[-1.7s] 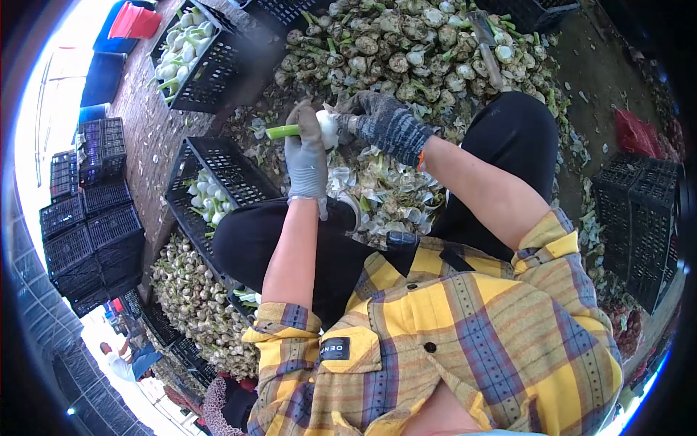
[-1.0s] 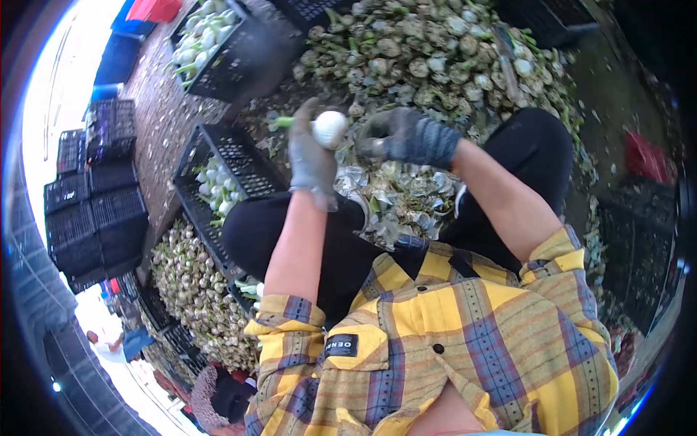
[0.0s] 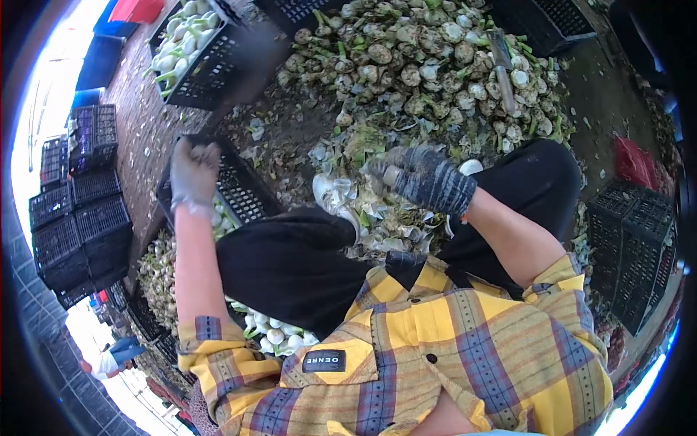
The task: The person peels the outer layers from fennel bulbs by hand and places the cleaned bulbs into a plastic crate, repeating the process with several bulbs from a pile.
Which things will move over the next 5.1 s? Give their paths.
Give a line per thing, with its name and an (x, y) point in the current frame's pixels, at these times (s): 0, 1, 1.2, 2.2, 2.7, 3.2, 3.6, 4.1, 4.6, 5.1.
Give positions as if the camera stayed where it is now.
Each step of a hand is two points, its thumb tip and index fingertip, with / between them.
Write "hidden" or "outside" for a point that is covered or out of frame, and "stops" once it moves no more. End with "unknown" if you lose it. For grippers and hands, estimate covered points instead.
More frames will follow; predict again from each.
white bulb with green stalk: hidden (364, 75) (355, 60) (379, 161) (376, 157) (375, 148) (385, 147) (379, 150) (359, 156) (351, 166)
left hand: (212, 145)/(205, 140) (374, 68)/(363, 68) (365, 52)/(358, 52) (362, 148)/(370, 138) (356, 143)/(367, 135) (377, 145)/(371, 128) (370, 137)/(386, 139) (362, 141)/(379, 139) (342, 134)/(355, 132) (315, 139)/(343, 128)
right hand: (386, 182)/(376, 174) (405, 184)/(396, 159) (412, 192)/(400, 167) (393, 150)/(384, 154) (392, 153)/(393, 147) (400, 137)/(391, 131) (400, 137)/(392, 131) (405, 137)/(394, 139) (412, 128)/(399, 130) (383, 173)/(385, 157)

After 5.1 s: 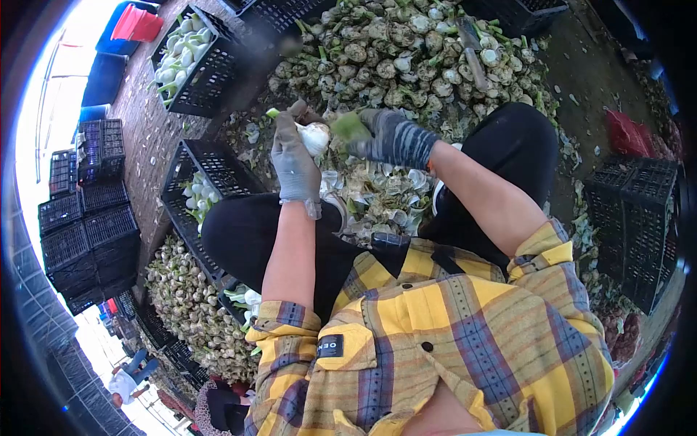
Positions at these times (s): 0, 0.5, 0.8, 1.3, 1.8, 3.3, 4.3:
white bulb with green stalk: (313, 137) (336, 142) (335, 140) (330, 142) (335, 144) (320, 142) (324, 141)
left hand: (277, 115)/(305, 107) (315, 115)/(334, 107) (324, 119)/(326, 112) (310, 115)/(319, 104) (315, 120)/(324, 106) (289, 118)/(314, 109) (296, 116)/(316, 111)
right hand: (343, 143)/(348, 132) (345, 132)/(348, 136) (355, 134)/(354, 120) (342, 132)/(337, 124) (337, 134)/(341, 139) (333, 128)/(330, 135) (348, 137)/(335, 118)

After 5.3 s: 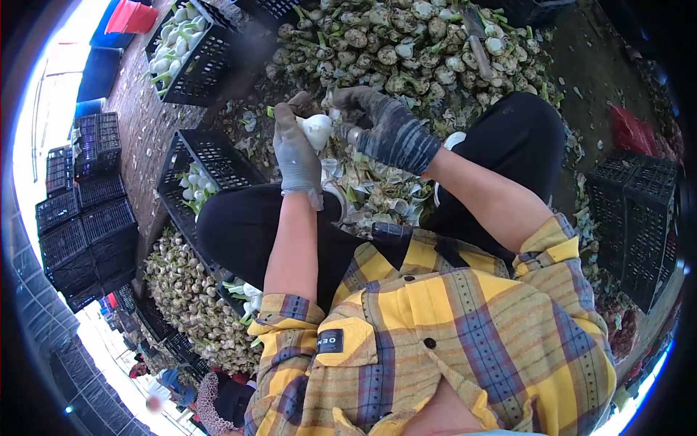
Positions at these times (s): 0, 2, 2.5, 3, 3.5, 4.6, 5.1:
white bulb with green stalk: hidden hidden (362, 35) (347, 40) (306, 82) (340, 117) (336, 113)
left hand: (280, 105)/(304, 97) (168, 132)/(172, 135) (364, 28)/(347, 43) (353, 28)/(348, 39) (326, 74)/(307, 78) (322, 98)/(319, 89) (328, 95)/(328, 91)
right hand: (342, 129)/(338, 108) (450, 25)/(402, 37) (433, 10)/(408, 30) (414, 34)/(400, 43) (405, 61)/(402, 78) (350, 105)/(360, 108) (352, 105)/(361, 104)

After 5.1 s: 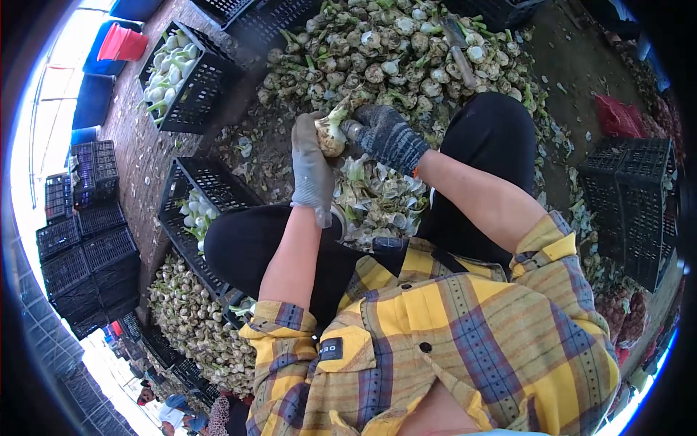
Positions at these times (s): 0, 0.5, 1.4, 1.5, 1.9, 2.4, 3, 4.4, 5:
white bulb with green stalk: (330, 135) (334, 128) (335, 131) (341, 131) (342, 128) (334, 135) (295, 138) (333, 143) (330, 137)
left hand: (322, 120)/(322, 115) (308, 115)/(334, 116) (316, 121)/(338, 115) (322, 122)/(340, 116) (320, 120)/(336, 110) (310, 117)/(333, 116) (272, 129)/(288, 121) (319, 122)/(324, 123) (309, 123)/(331, 120)
right hand: (345, 127)/(353, 125) (356, 115)/(358, 117) (360, 115)/(351, 123) (361, 112)/(352, 119) (365, 121)/(362, 116) (355, 117)/(351, 116) (360, 151)/(365, 145) (363, 123)/(360, 118) (351, 123)/(351, 121)

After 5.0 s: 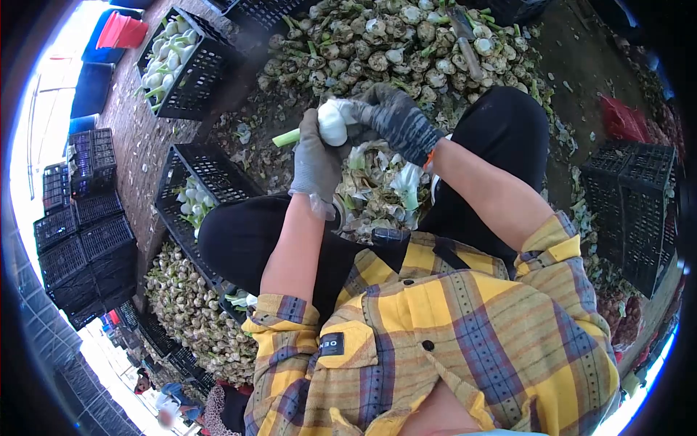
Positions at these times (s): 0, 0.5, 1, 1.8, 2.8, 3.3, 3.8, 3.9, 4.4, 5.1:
white bulb with green stalk: (331, 124) (305, 129) (324, 128) (187, 117) hidden hidden hidden hidden hidden hidden
white bulb with green stalk: hidden hidden hidden hidden (312, 56) (305, 51) (360, 111) (358, 108) (335, 106) (333, 107)
left hand: (310, 109)/(333, 106) (284, 116)/(304, 111) (304, 112)/(320, 107) (170, 118)/(187, 110) (323, 63)/(311, 53) (311, 51)/(304, 44) (356, 124)/(353, 89) (355, 125)/(346, 91) (313, 93)/(323, 83) (308, 92)/(321, 88)
right hand: (353, 110)/(354, 108) (371, 124)/(359, 110) (347, 174)/(338, 161) (354, 179)/(347, 166) (364, 151)/(357, 136) (368, 117)/(363, 111) (364, 90)/(364, 99) (364, 88)/(366, 102) (341, 95)/(340, 105) (346, 103)/(344, 99)

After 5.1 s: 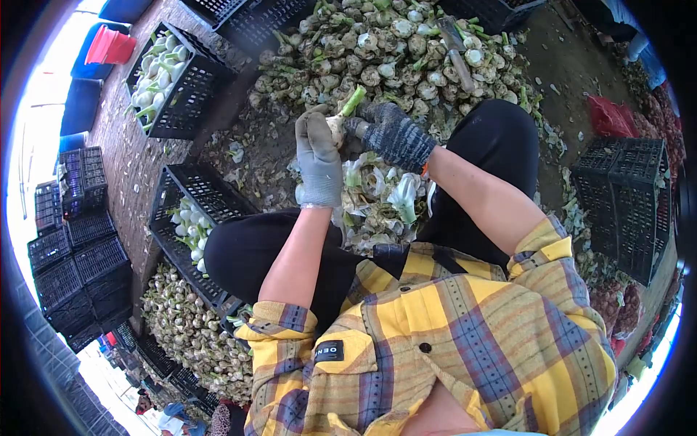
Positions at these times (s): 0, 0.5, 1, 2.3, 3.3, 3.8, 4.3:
white bulb with green stalk: (335, 129) (336, 127) (341, 126) (331, 145) (323, 137) (327, 142) (330, 142)
left hand: (312, 116)/(323, 109) (313, 111)/(337, 117) (325, 115)/(339, 117) (312, 118)/(333, 120) (293, 116)/(323, 115) (306, 116)/(323, 109) (308, 119)/(328, 111)
right hand: (349, 125)/(345, 120) (356, 119)/(353, 114) (359, 113)/(351, 110) (335, 154)/(316, 133) (356, 150)/(353, 131) (341, 132)/(344, 142) (347, 137)/(344, 136)

